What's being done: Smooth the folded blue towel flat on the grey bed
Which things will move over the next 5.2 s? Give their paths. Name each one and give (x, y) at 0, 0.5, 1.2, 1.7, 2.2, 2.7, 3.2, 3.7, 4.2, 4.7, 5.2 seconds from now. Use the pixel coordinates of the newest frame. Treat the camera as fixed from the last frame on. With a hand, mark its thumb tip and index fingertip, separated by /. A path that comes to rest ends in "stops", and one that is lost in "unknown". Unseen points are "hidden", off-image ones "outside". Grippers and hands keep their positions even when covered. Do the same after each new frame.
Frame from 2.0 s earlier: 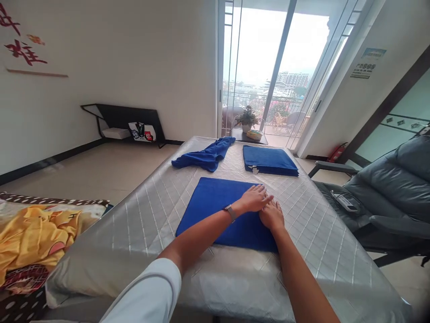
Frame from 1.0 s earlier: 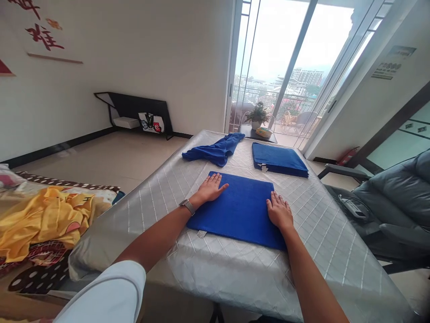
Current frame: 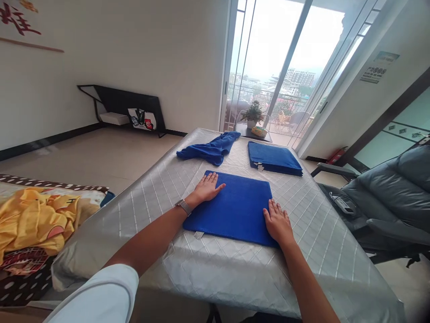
left hand: (225, 185)/(217, 176) (234, 191)/(229, 179) (261, 213)/(258, 198) (218, 201)/(213, 188) (219, 202)/(213, 188) (245, 218)/(240, 200) (253, 229)/(250, 209) (209, 222)/(205, 203) (212, 226)/(205, 203) (212, 226)/(205, 203) unknown
right hand: (265, 211)/(269, 201) (265, 210)/(269, 201) (266, 210)/(269, 201) (267, 210)/(270, 201) (265, 226)/(269, 213) stops

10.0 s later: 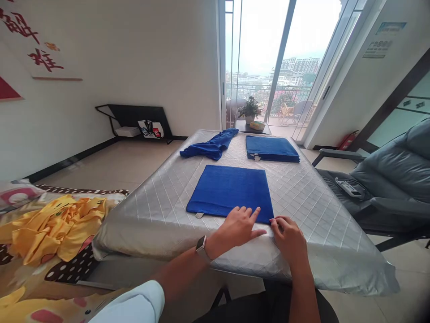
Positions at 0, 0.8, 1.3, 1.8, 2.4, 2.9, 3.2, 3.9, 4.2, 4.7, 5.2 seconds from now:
left hand: (267, 231)/(262, 208) (202, 208)/(193, 198) (265, 220)/(257, 199) (253, 207)/(244, 193) (204, 191)/(195, 185) (276, 201)/(265, 190) (253, 193)/(244, 182) (208, 180)/(201, 176) (207, 179)/(199, 176) (210, 183)/(204, 177) (269, 190)/(262, 180)
right hand: (274, 220)/(271, 224) (274, 220)/(271, 224) (274, 221)/(272, 223) (274, 220)/(272, 224) (274, 220)/(272, 223) (274, 220)/(272, 224) (273, 220)/(272, 223) (273, 214)/(271, 214) (256, 181)/(259, 175) (256, 183)/(260, 177) (259, 186)/(259, 178)

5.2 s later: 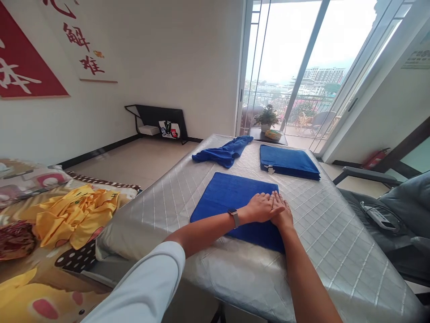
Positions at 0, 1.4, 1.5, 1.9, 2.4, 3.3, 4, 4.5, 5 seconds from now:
left hand: (283, 211)/(275, 197) (222, 183)/(216, 176) (226, 187)/(223, 180) (274, 198)/(269, 187) (248, 185)/(242, 177) (277, 198)/(274, 188) (233, 180)/(228, 174) (229, 179)/(224, 173) (230, 179)/(223, 172)
right hand: (270, 204)/(272, 194) (271, 191)/(275, 186) stops

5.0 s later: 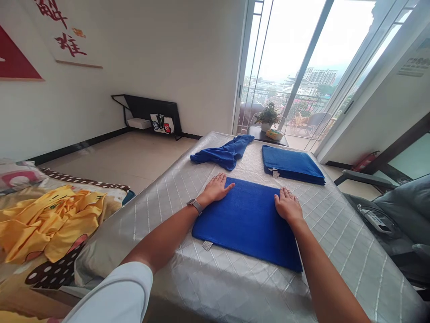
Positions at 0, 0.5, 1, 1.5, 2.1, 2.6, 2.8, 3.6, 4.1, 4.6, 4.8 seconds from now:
left hand: (234, 185)/(226, 176) (233, 184)/(225, 176) (290, 203)/(283, 193) (246, 188)/(239, 180) (234, 184)/(226, 176) (234, 184)/(227, 176) (233, 184)/(225, 175) (268, 209)/(262, 196) unknown

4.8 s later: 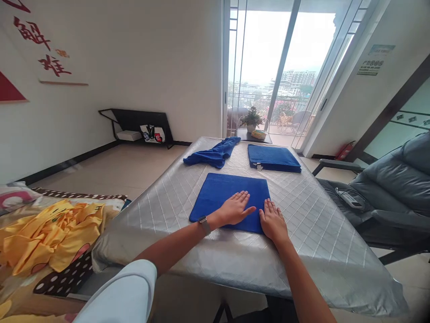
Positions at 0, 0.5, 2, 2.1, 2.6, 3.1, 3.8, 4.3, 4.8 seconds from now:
left hand: (254, 209)/(250, 196) (229, 208)/(224, 195) (217, 214)/(211, 199) (213, 216)/(208, 200) (214, 216)/(208, 200) (264, 217)/(261, 201) (216, 190)/(211, 181) (216, 190)/(210, 182) (224, 190)/(220, 181)
right hand: (261, 211)/(266, 201) (261, 211)/(265, 201) (264, 220)/(267, 209) (264, 221)/(268, 209) (262, 202)/(266, 193) (263, 204)/(267, 195) (263, 204)/(267, 196) (256, 185)/(261, 179) unknown

